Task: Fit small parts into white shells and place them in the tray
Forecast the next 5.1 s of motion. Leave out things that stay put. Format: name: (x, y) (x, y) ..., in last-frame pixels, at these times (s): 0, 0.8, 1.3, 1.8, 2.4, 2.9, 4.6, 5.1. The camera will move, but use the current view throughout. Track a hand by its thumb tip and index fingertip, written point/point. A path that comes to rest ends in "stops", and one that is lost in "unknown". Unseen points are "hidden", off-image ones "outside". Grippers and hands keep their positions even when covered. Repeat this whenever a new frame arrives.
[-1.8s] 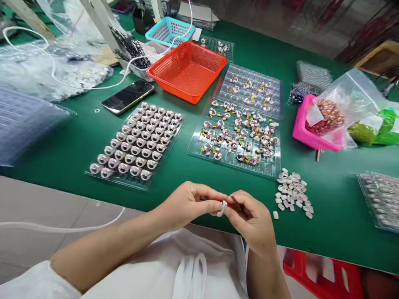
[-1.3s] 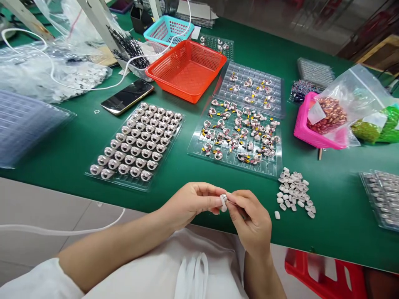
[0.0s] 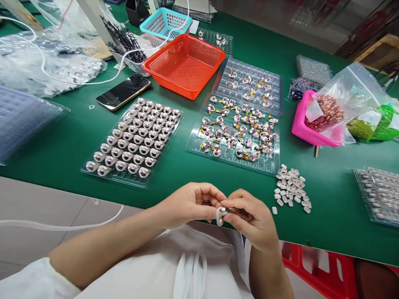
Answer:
white earbud shell: (220, 216) (216, 223) (225, 222) (233, 226) (227, 223) (218, 207) (99, 176) (110, 174)
metal tweezers: (236, 212) (228, 218) (237, 216) (251, 235) (251, 237) (227, 231) hidden hidden
left hand: (227, 215)/(226, 205) (222, 223)/(220, 211) (230, 217)/(225, 202) (234, 241)/(245, 202) (227, 230)/(240, 201) (219, 216)/(218, 208) (104, 181)/(118, 179) (111, 177)/(126, 175)
right hand: (225, 215)/(221, 206) (220, 221)/(215, 217) (222, 219)/(218, 215) (229, 226)/(224, 217) (225, 220)/(220, 216) (220, 206)/(218, 200) unknown

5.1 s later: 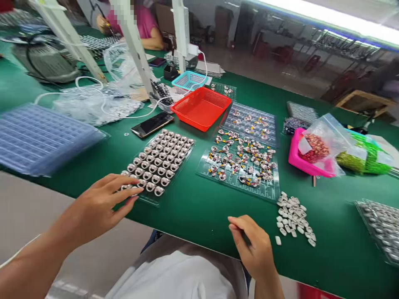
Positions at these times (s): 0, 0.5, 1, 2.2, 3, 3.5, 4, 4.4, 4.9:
metal tweezers: hidden (246, 179) (239, 207) (238, 218) (241, 215) (238, 222) (237, 215) (234, 213) (236, 228)
white earbud shell with wired yellow part: (243, 179) (242, 177) (229, 203) (223, 219) (226, 219) (224, 221) (225, 220) (224, 222) (223, 225)
left hand: (134, 193)/(145, 192) (225, 225)/(231, 223) (224, 216)/(227, 199) (225, 226)/(225, 217) (226, 235)/(226, 238) (224, 224)/(223, 220) (222, 220)/(222, 218) (220, 217)/(222, 216) (221, 218)/(230, 215)
right hand: (235, 227)/(228, 222) (246, 180)/(242, 174) (233, 204)/(231, 201) (228, 219)/(226, 220) (234, 217)/(230, 216) (230, 224)/(227, 220) (230, 220)/(225, 220) (229, 219)/(223, 220) (228, 226)/(223, 224)

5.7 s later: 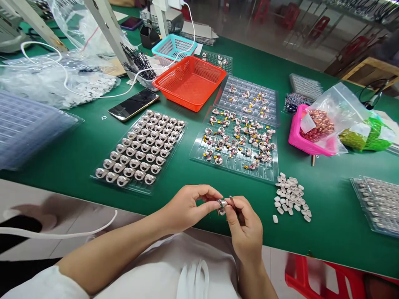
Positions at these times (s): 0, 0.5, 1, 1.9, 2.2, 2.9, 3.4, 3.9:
metal tweezers: (236, 208) (232, 213) (234, 213) (237, 213) (238, 218) (236, 222) (239, 215) (244, 209)
white earbud shell with wired yellow part: (222, 206) (222, 203) (224, 204) (224, 206) (222, 210) (217, 218) (223, 209) (226, 207)
left hand: (222, 204)/(224, 203) (220, 202)/(223, 199) (221, 202)/(225, 200) (226, 210)/(228, 206) (225, 213)/(226, 210) (219, 227)/(214, 214) (224, 212)/(222, 210) (225, 208)/(226, 206)
right hand: (227, 207)/(223, 206) (226, 210)/(223, 204) (225, 209)/(224, 207) (226, 210)/(223, 207) (227, 214)/(222, 210) (220, 221)/(216, 222) (226, 212)/(221, 207) (228, 209)/(226, 205)

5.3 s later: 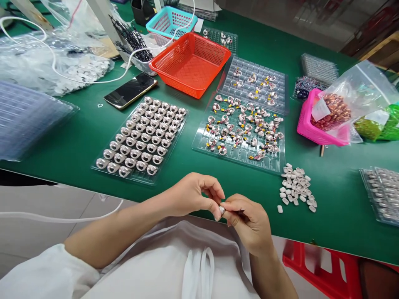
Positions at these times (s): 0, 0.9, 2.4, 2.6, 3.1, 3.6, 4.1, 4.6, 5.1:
metal tweezers: (241, 215) (246, 211) (247, 198) (246, 203) (249, 197) (245, 204) (240, 207) (241, 197) (238, 189)
white earbud shell with wired yellow part: (222, 211) (230, 205) (227, 193) (228, 193) (229, 194) (229, 198) (226, 203) (229, 196) (228, 195)
left hand: (223, 220)/(220, 202) (228, 215)/(224, 214) (232, 193)/(234, 190) (231, 192)/(234, 188) (235, 193)/(234, 189) (239, 202)/(234, 195) (239, 203)/(231, 198) (235, 197)/(238, 197) (224, 197)/(228, 195)
right hand: (225, 212)/(220, 211) (237, 205)/(230, 199) (233, 197)/(233, 196) (235, 198)/(233, 198) (236, 198)/(235, 198) (236, 201)/(234, 203) (234, 207)/(228, 206) (232, 197)/(229, 202) (230, 194)/(227, 197)

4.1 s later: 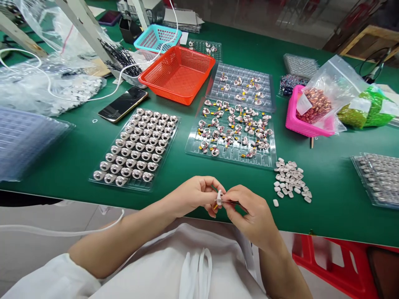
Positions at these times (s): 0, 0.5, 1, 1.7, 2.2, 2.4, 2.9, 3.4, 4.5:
metal tweezers: (233, 203) (234, 194) (231, 187) (227, 184) (229, 188) (230, 199) (230, 198) (229, 200) (259, 204)
white earbud shell with wired yellow part: (219, 200) (221, 194) (221, 193) (219, 189) (219, 188) (218, 186) (218, 189) (221, 189) (217, 198)
left hand: (230, 199)/(224, 195) (226, 193)/(231, 194) (218, 195)/(222, 193) (215, 193)/(221, 191) (218, 193)/(219, 190) (219, 193)/(218, 188) (220, 198)/(218, 191) (218, 187)/(220, 188) (221, 201)/(218, 194)
right hand: (228, 203)/(221, 203) (225, 195)/(223, 199) (223, 191)/(221, 196) (221, 190)/(219, 194) (224, 191)/(217, 193) (223, 197)/(216, 194) (222, 197)/(217, 195) (228, 201)/(221, 198) (245, 199)/(239, 192)

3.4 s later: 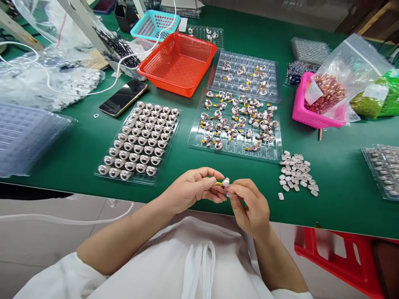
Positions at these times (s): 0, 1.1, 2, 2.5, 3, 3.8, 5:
metal tweezers: (233, 194) (264, 198) (260, 207) (259, 206) (254, 206) (262, 207) (242, 191)
white earbud shell with wired yellow part: (225, 183) (221, 192) (220, 189) (220, 190) (219, 192) (221, 193) (224, 192)
left hand: (222, 181)/(225, 181) (225, 194)/(223, 187) (222, 190)/(225, 185) (219, 191)/(224, 185) (218, 190)/(223, 188) (220, 190)/(225, 190) (224, 190)/(232, 189)
right hand: (232, 194)/(225, 191) (250, 192)/(243, 186) (250, 206)/(250, 197) (247, 204)/(245, 197) (247, 206)/(243, 201) (248, 206)/(245, 202) (227, 191)/(228, 191)

